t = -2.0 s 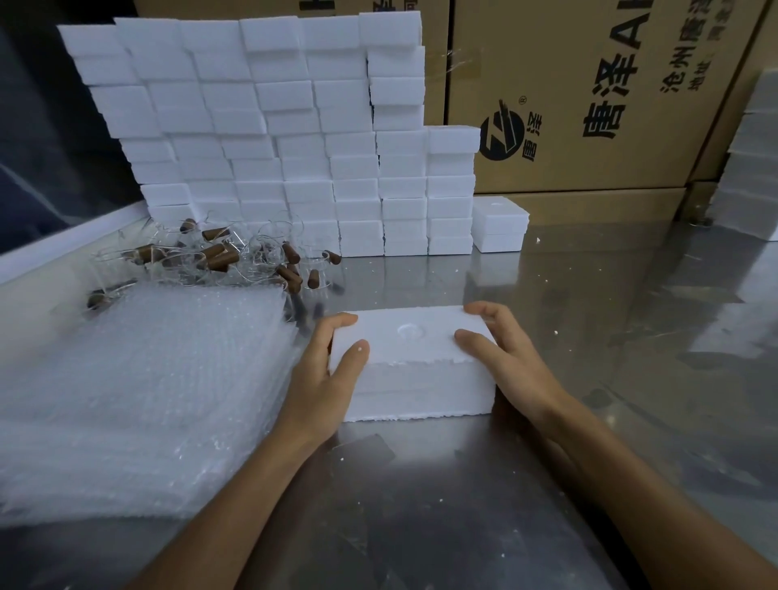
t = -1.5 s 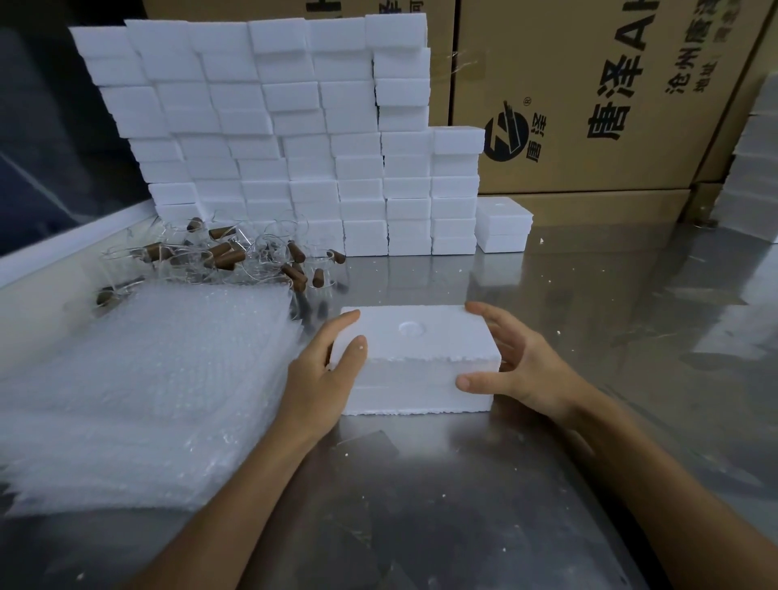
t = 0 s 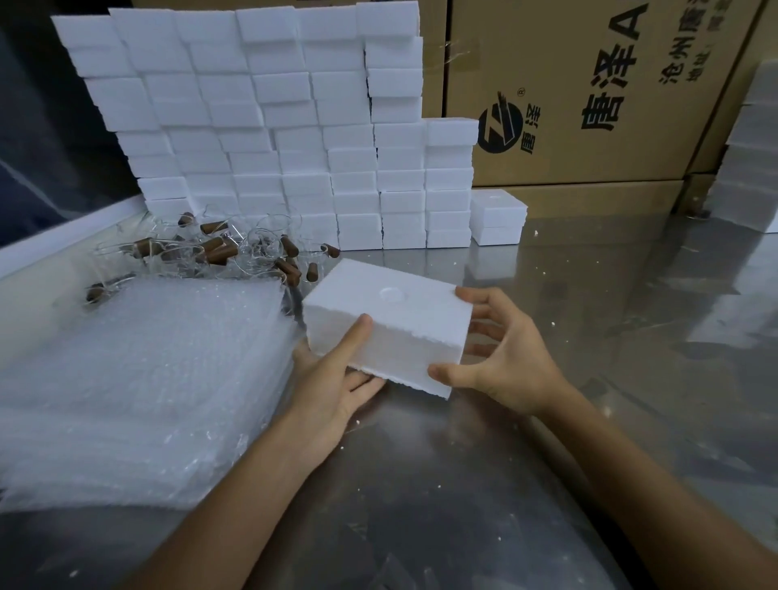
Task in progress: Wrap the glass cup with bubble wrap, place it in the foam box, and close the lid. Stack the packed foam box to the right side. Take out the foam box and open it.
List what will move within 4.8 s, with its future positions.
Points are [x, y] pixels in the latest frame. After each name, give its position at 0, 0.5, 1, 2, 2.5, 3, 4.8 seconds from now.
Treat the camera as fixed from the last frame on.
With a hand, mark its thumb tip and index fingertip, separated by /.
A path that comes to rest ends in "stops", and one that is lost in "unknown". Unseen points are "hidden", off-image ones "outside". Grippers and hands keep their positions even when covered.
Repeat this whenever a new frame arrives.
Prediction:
closed white foam box: [387, 326] [363, 338] [455, 277] hidden hidden [497, 179] [497, 179]
left hand: [372, 323]/[338, 315] [354, 310]/[353, 319] [381, 348]/[375, 335] unknown
right hand: [433, 374]/[455, 296] [406, 415]/[384, 314] [475, 334]/[494, 263] unknown

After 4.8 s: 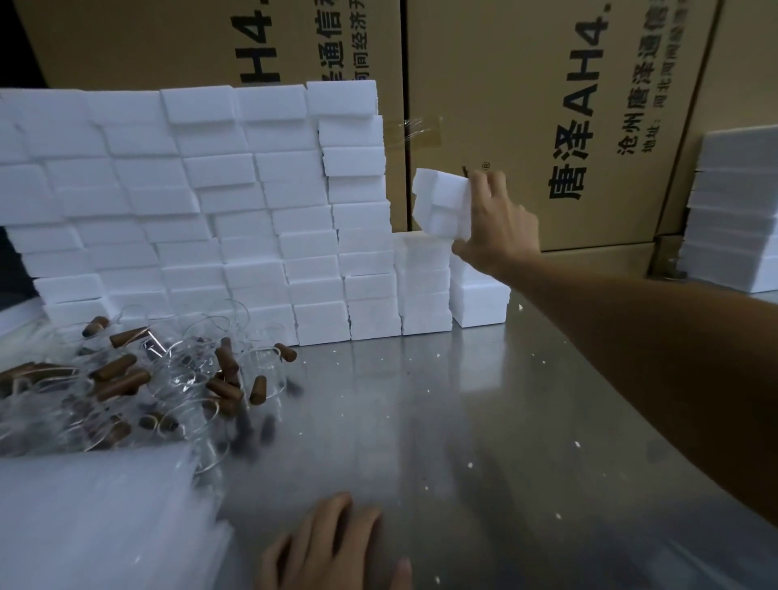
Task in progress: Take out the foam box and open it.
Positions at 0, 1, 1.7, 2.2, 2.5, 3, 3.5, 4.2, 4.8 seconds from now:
white foam box lid: hidden [391, 476] [415, 483] [399, 480] [376, 460] [376, 473] [378, 473] [383, 469] [395, 470]
white foam box base: hidden [403, 513] [405, 578] stops

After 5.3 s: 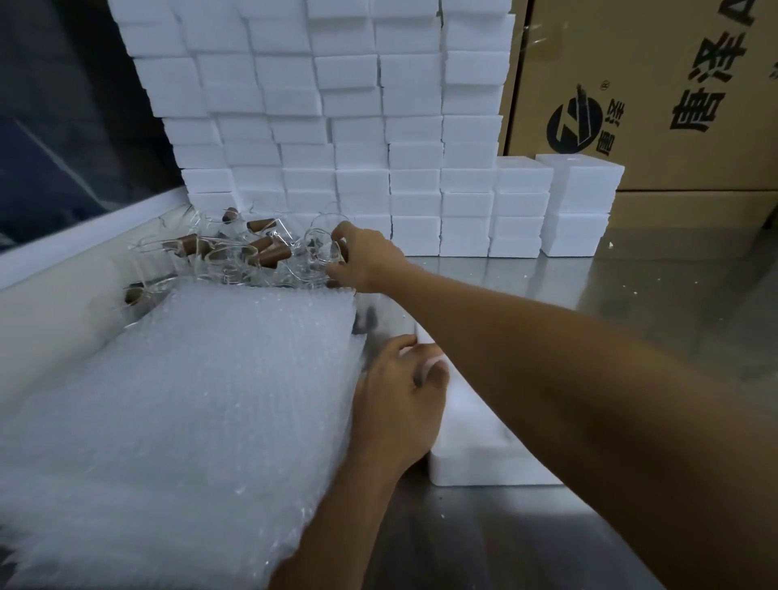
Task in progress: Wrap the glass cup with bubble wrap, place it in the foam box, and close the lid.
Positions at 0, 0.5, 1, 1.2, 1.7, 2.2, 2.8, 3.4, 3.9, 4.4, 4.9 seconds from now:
glass cup with wooden handle: [326, 241] [324, 240] [340, 242] [389, 238] [567, 309] [564, 343] [519, 366] [548, 347] [554, 336] [583, 329] [622, 317]
bubble wrap bag: hidden hidden hidden hidden hidden hidden hidden [217, 406] [217, 406] [208, 373] [422, 255]
left hand: [438, 356]/[442, 348] [439, 358]/[446, 351] [439, 359]/[448, 342] [441, 359]/[453, 342] [438, 352]/[457, 342] [520, 388]/[497, 311] [517, 400]/[505, 321] [486, 387]/[493, 308] [376, 340]/[316, 329] [297, 356]/[286, 355] [420, 329]/[456, 315]
right hand: [329, 266]/[336, 238] [332, 259]/[324, 253] [355, 231]/[352, 238] [403, 234]/[401, 244] [573, 299]/[557, 322] [570, 366]/[563, 298] [527, 403]/[533, 303] [557, 384]/[565, 322] [555, 377]/[583, 324] [545, 379]/[592, 345] [565, 353]/[629, 345]

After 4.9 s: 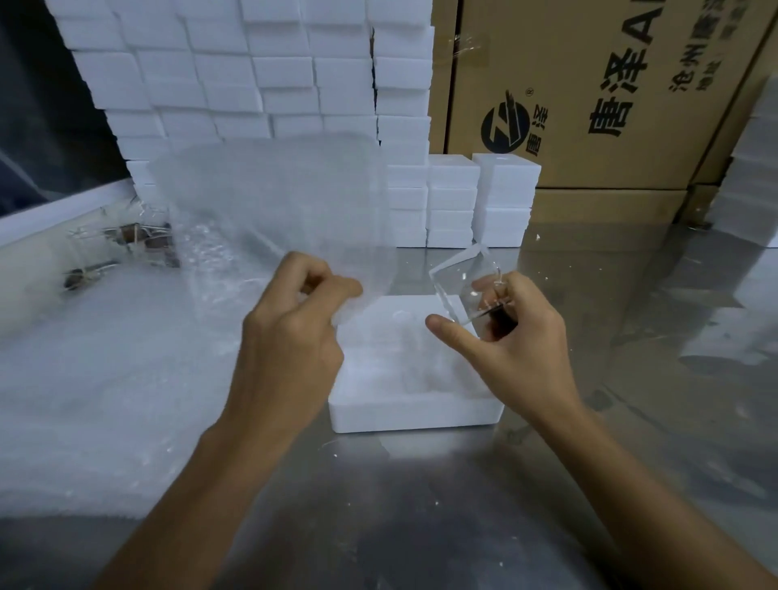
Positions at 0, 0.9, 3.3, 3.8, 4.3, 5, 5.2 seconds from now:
glass cup with wooden handle: [469, 286] [427, 290] [381, 326] [378, 329] [375, 328] [349, 307] [355, 312]
bubble wrap bag: [280, 231] [369, 312] [445, 351] [448, 368] [432, 349] [379, 279] [393, 262]
left hand: [306, 298]/[340, 286] [326, 322]/[337, 326] [389, 333]/[371, 300] [417, 354]/[391, 316] [397, 328]/[387, 306] [336, 280]/[345, 261] [350, 287]/[355, 264]
right hand: [431, 317]/[480, 310] [456, 273]/[422, 299] unknown

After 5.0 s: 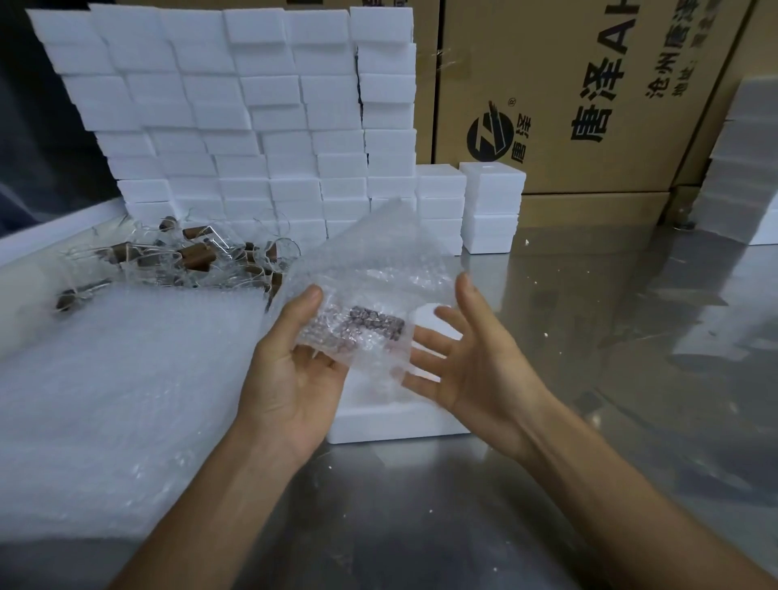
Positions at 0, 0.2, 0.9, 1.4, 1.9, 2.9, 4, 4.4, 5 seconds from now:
glass cup with wooden handle: [338, 319] [344, 324] [373, 326] [379, 340] [354, 347] [378, 349] [405, 357] [406, 363] [376, 337]
bubble wrap bag: [365, 292] [377, 275] [406, 268] [383, 279] [370, 296] [378, 337] [411, 366] [411, 369] [388, 330]
left hand: [324, 293]/[333, 274] [338, 300]/[343, 277] [382, 329]/[369, 297] [388, 315]/[379, 293] [363, 304]/[354, 296] [346, 289]/[391, 292] [396, 352]/[400, 358] [439, 378]/[428, 391] [405, 345]/[385, 306]
right hand: [444, 279]/[415, 294] [414, 299]/[410, 298] [423, 312]/[419, 314] [424, 310]/[423, 320] [451, 298]/[464, 280] [422, 311]/[452, 365] [436, 310]/[452, 346] [440, 304]/[454, 345] [406, 316]/[412, 303]

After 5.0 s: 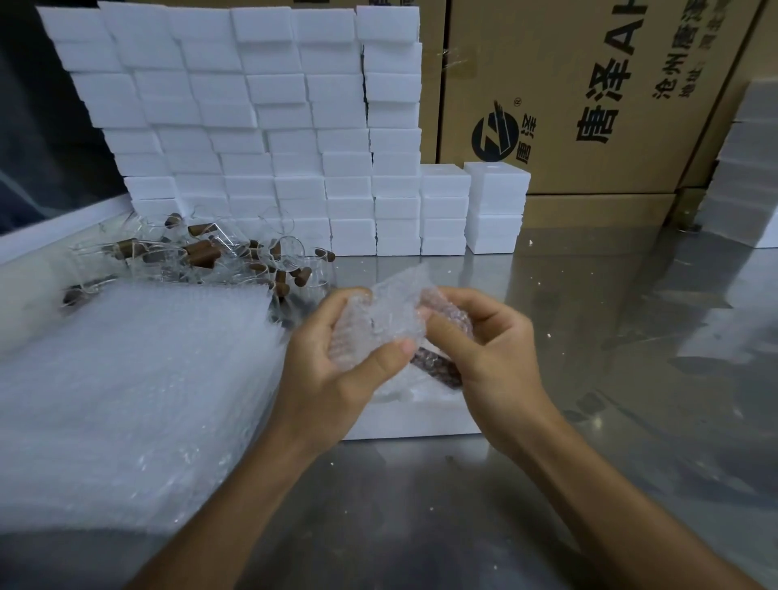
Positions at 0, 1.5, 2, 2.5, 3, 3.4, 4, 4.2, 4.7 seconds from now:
glass cup with wooden handle: [379, 335] [376, 383] [382, 335] [395, 324] [385, 337] [402, 354] [387, 327] [383, 318] [391, 326]
bubble wrap bag: [391, 328] [376, 383] [392, 335] [401, 326] [395, 334] [408, 354] [395, 327] [393, 318] [398, 326]
left hand: [409, 343]/[389, 305] [389, 349]/[384, 355] [351, 292]/[402, 304] [363, 326]/[390, 320] [373, 351]/[382, 312] [382, 399]/[393, 317] [383, 364]/[378, 295] [375, 357]/[365, 286] [381, 362]/[366, 288]
right hand: [410, 314]/[415, 302] [376, 380]/[369, 360] [397, 364]/[399, 308] [416, 332]/[396, 320] [397, 361]/[402, 307] [411, 414]/[413, 351] [416, 361]/[418, 293] [446, 309]/[439, 294] [447, 311]/[435, 314]

